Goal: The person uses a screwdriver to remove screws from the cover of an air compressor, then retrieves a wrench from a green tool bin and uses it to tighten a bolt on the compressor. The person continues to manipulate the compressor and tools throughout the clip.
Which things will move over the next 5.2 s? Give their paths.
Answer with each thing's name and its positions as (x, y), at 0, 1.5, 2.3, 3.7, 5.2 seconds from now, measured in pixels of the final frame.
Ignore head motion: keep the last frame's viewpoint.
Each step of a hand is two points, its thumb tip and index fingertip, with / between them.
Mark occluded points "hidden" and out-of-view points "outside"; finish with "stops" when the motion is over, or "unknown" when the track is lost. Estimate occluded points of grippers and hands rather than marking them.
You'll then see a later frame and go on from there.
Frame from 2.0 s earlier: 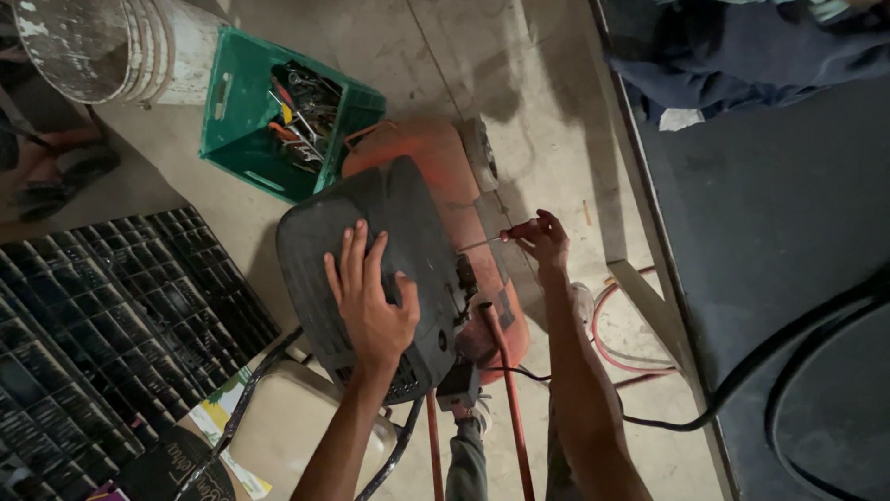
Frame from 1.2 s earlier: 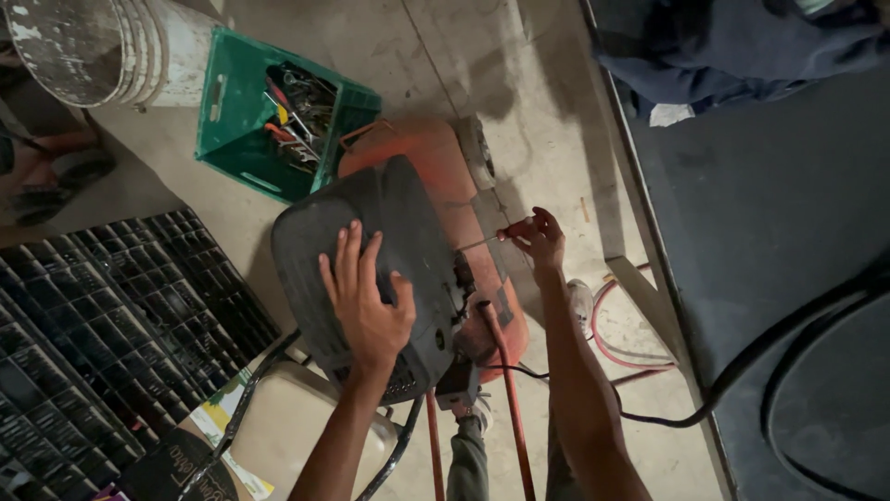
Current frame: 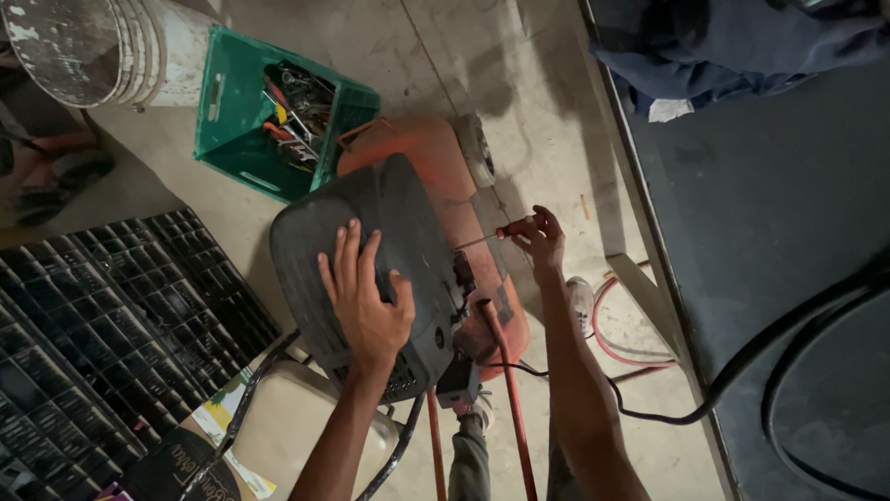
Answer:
right hand: (530, 216)/(536, 207) (527, 202)/(526, 207) (546, 184)/(525, 203) (558, 185)/(534, 206) (528, 174)/(523, 196)

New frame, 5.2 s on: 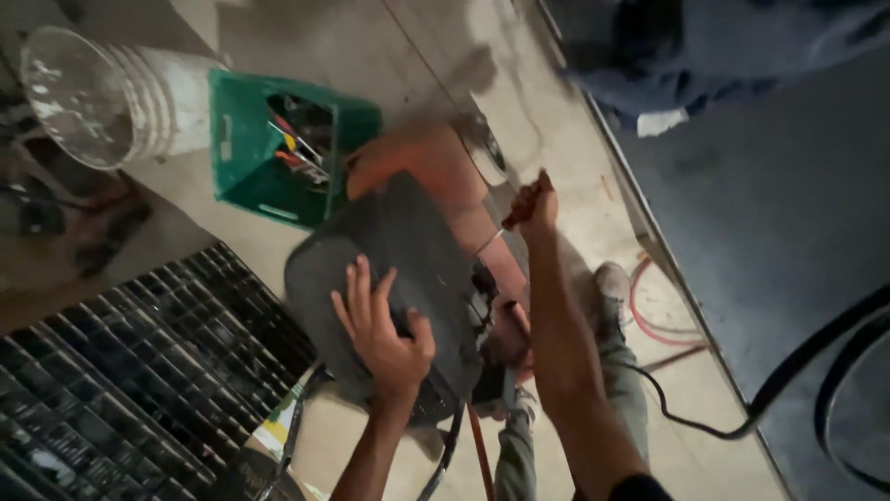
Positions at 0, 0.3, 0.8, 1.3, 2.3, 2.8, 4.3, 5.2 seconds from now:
red-handled screwdriver: (508, 224) (508, 225) (516, 231) (518, 226) (524, 233) (526, 236) hidden (593, 421)
left hand: (411, 313)/(395, 270) (410, 312)/(395, 268) (412, 310)/(396, 268) (416, 310)/(404, 271) (417, 309)/(409, 272) (422, 311)/(413, 273) (484, 237)/(477, 230) (478, 236)/(478, 230)
right hand: (541, 168)/(538, 192) (567, 161)/(551, 198) (573, 175)/(558, 214) (534, 207)/(536, 214) (543, 227)/(539, 211) (541, 248)/(537, 232) (615, 343)/(566, 311) (600, 429)/(598, 420)

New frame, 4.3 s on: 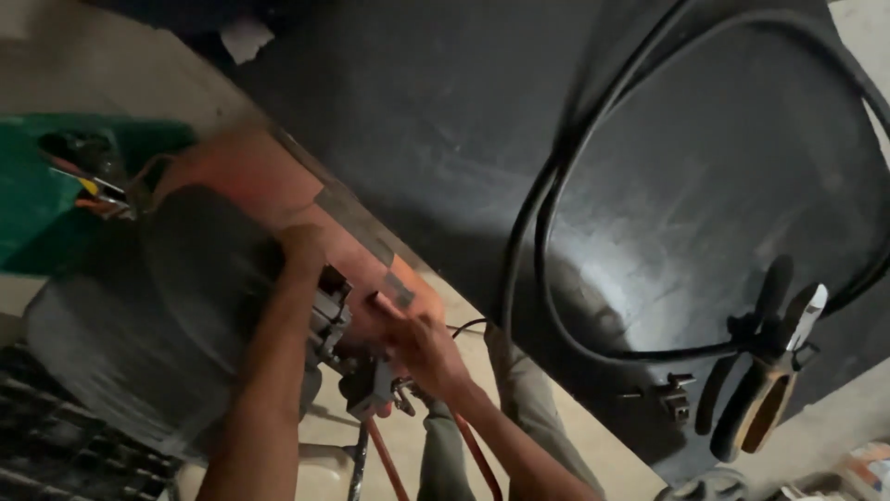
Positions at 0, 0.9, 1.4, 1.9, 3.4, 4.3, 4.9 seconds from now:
red-handled screwdriver: hidden (446, 395) (448, 395) (448, 394) (448, 401) (775, 283) (708, 250)
left hand: (330, 243)/(324, 238) (320, 244)/(322, 238) (317, 239)/(318, 236) (322, 240)/(320, 235) (358, 287)/(357, 284) (536, 426)/(530, 404) outside/(362, 480)
right hand: (413, 314)/(377, 296) (453, 401)/(451, 393) (455, 399)/(451, 393) (454, 398)/(451, 393) (454, 405)/(450, 393) (770, 283)/(781, 252) (694, 269)/(714, 215)

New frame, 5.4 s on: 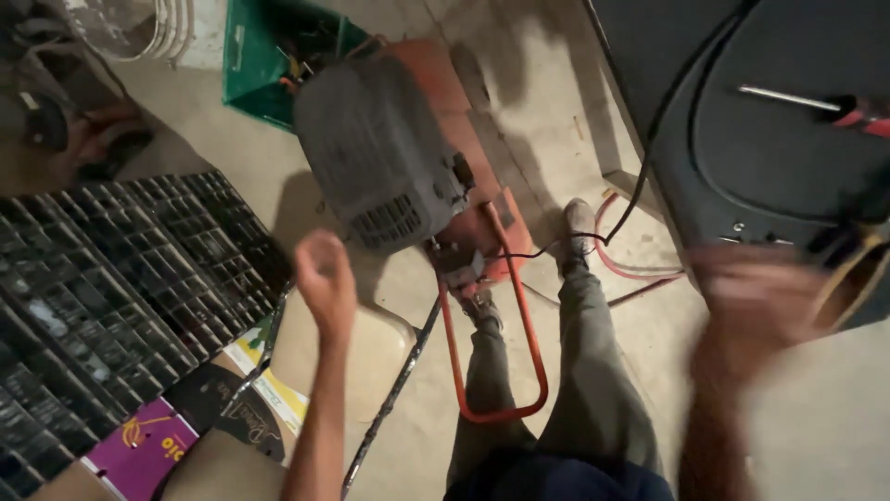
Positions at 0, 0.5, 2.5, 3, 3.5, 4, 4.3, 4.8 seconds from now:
red-handled screwdriver: (843, 110) (843, 110) hidden (490, 161) (487, 132) stops
left hand: (339, 243)/(324, 234) (354, 76)/(311, 75) (392, 136)/(346, 108) stops
right hand: (686, 258)/(672, 222) (389, 218)/(447, 208) unknown

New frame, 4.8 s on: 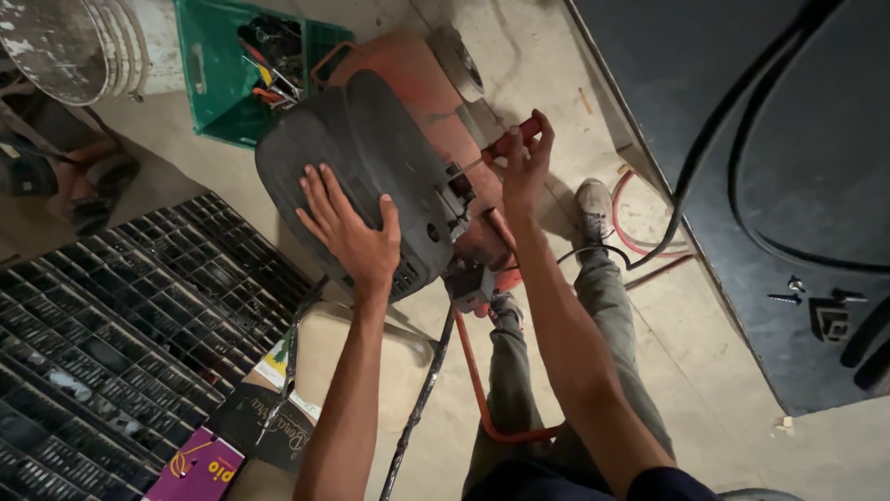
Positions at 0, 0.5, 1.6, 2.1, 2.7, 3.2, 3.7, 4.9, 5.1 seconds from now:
red-handled screwdriver: (489, 153) (488, 161) (474, 153) (477, 150) (482, 158) (497, 165) (503, 157) (522, 162) (528, 169)
left hand: (384, 194)/(325, 167) (383, 194)/(325, 167) (385, 198)/(325, 169) (385, 196)/(326, 170) (387, 197)/(327, 167) (392, 201)/(332, 172) (395, 196)/(334, 166) (392, 206)/(350, 168) (393, 207)/(347, 169)
right hand: (517, 126)/(534, 114) (517, 133)/(533, 127) (513, 100)/(498, 101) (519, 110)/(511, 99) (545, 100)/(528, 126) (511, 126)/(516, 147) (514, 139)/(521, 150) (525, 165)/(526, 168) (539, 175)/(552, 171)

